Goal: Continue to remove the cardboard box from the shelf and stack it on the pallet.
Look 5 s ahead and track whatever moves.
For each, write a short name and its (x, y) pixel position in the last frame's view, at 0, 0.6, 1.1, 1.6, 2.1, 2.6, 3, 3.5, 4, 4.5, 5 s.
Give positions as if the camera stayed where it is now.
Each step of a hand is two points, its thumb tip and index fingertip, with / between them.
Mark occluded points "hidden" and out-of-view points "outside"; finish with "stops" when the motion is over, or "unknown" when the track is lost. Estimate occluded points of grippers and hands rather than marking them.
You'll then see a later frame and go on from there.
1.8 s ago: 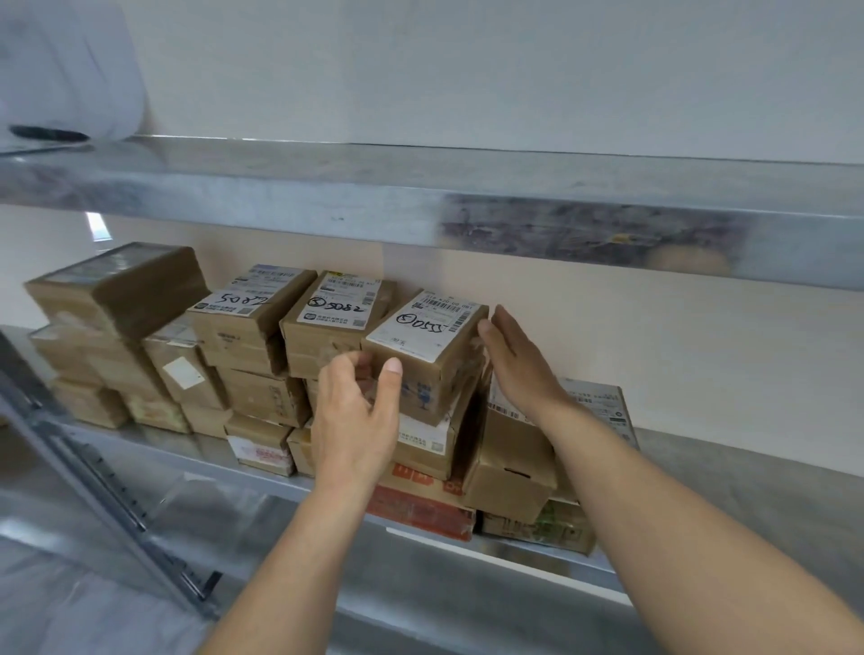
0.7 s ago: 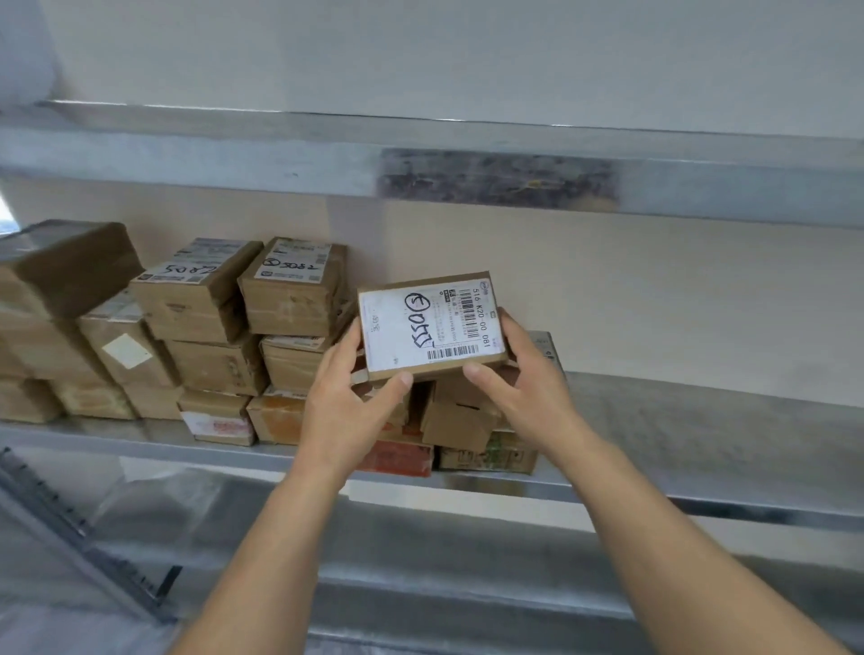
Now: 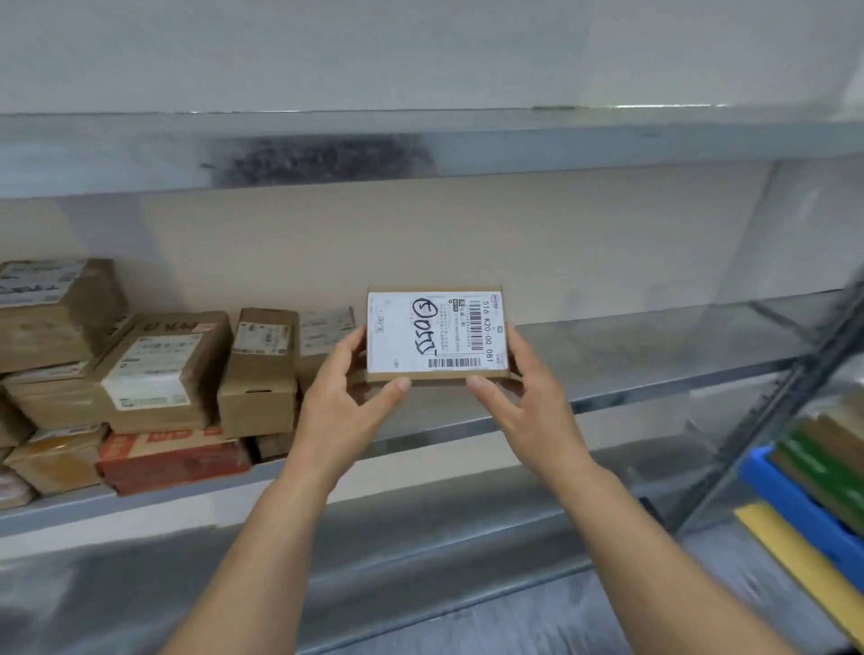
small cardboard box marked 0555: (436, 335) (747, 363) outside outside outside outside outside outside outside stops
left hand: (406, 381)/(375, 323) (730, 409)/(697, 333) outside outside outside outside outside outside outside outside outside/(837, 446)
right hand: (469, 382)/(488, 321) (799, 423)/(840, 361) outside outside outside outside outside outside outside outside outside

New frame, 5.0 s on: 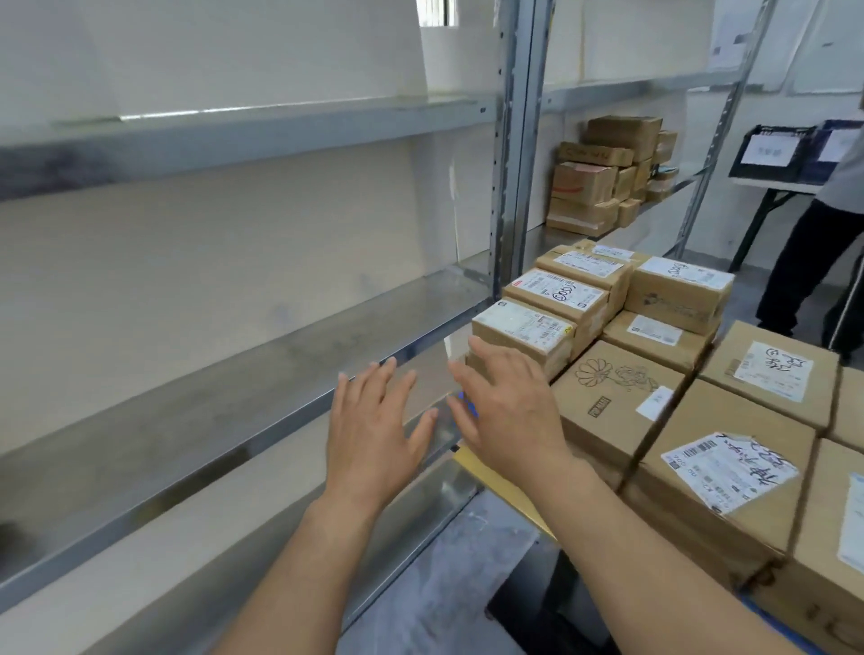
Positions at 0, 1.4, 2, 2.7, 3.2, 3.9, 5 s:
left hand: (429, 413)/(407, 392) outside outside outside outside outside unknown
right hand: (457, 393)/(457, 368) outside outside outside outside outside outside

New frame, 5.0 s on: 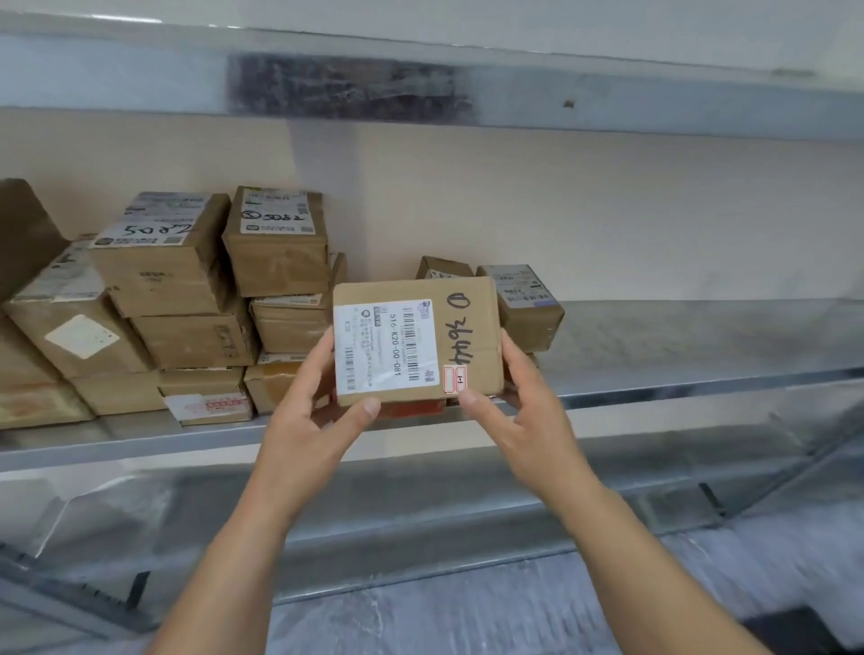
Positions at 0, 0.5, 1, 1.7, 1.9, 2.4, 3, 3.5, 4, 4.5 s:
cardboard box marked 3644: (417, 339) (643, 366) outside outside outside outside outside outside outside outside
left hand: (383, 403)/(342, 324) (603, 429)/(566, 332) outside outside outside outside outside outside outside outside
right hand: (458, 391)/(486, 321) (678, 432)/(711, 362) outside outside outside outside outside outside outside outside

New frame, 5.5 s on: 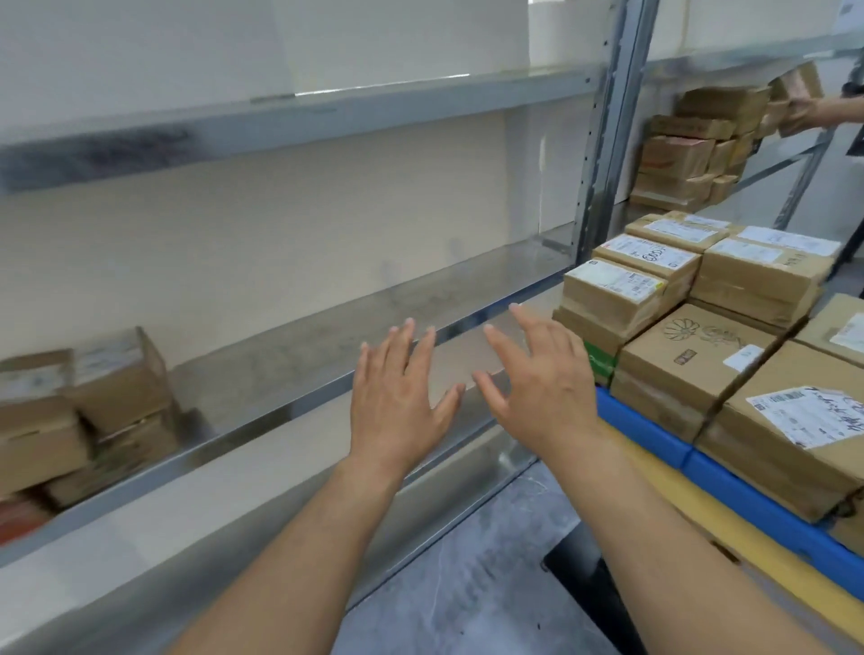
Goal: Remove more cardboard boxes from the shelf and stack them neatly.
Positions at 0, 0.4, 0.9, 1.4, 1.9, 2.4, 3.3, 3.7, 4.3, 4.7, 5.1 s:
left hand: (456, 383)/(424, 341) (213, 413)/(185, 379) outside outside outside outside outside outside outside outside outside
right hand: (483, 366)/(495, 333) (234, 390)/(261, 352) outside outside outside outside outside outside outside outside outside

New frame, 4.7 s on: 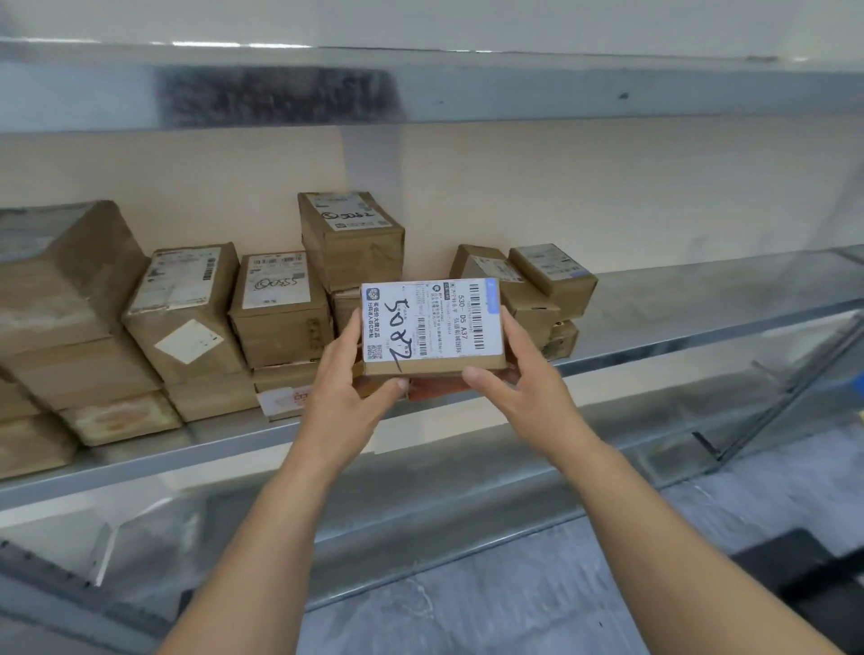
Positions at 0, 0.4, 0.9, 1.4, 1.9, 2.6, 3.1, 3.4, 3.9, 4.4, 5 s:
cardboard box marked 5082 with blue label corner: (432, 325) (570, 325) (830, 358) outside outside outside outside outside outside outside outside
left hand: (403, 382)/(364, 300) (546, 377)/(517, 295) (807, 405)/(788, 325) outside outside outside outside outside outside outside outside
right hand: (462, 370)/(485, 299) (613, 373)/(656, 307) outside outside outside outside outside outside outside outside outside

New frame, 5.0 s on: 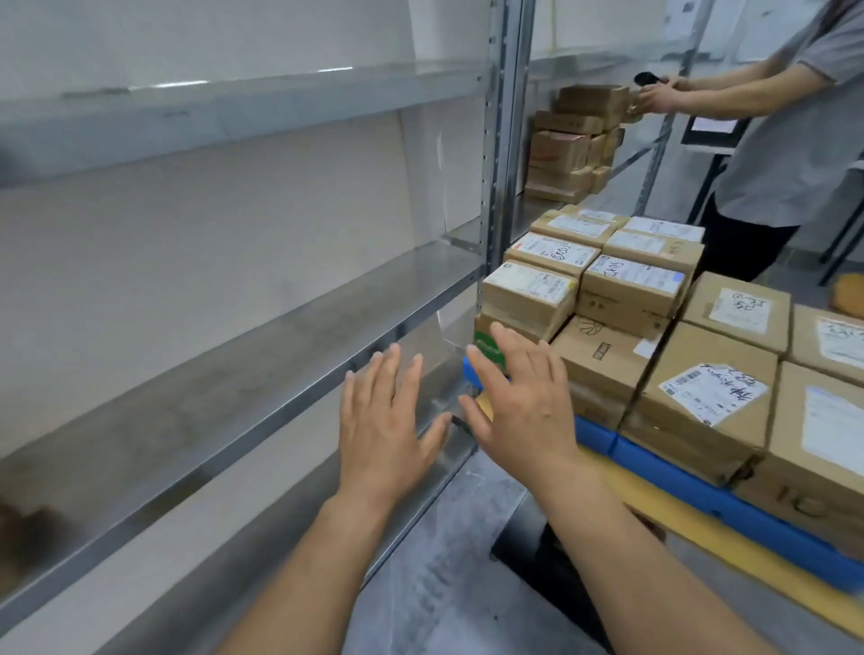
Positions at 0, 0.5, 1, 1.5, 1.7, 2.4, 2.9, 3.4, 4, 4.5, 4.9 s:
left hand: (440, 414)/(412, 365) (248, 558)/(165, 496) outside unknown
right hand: (467, 394)/(477, 353) (269, 517)/(280, 441) outside outside outside outside outside outside outside outside outside

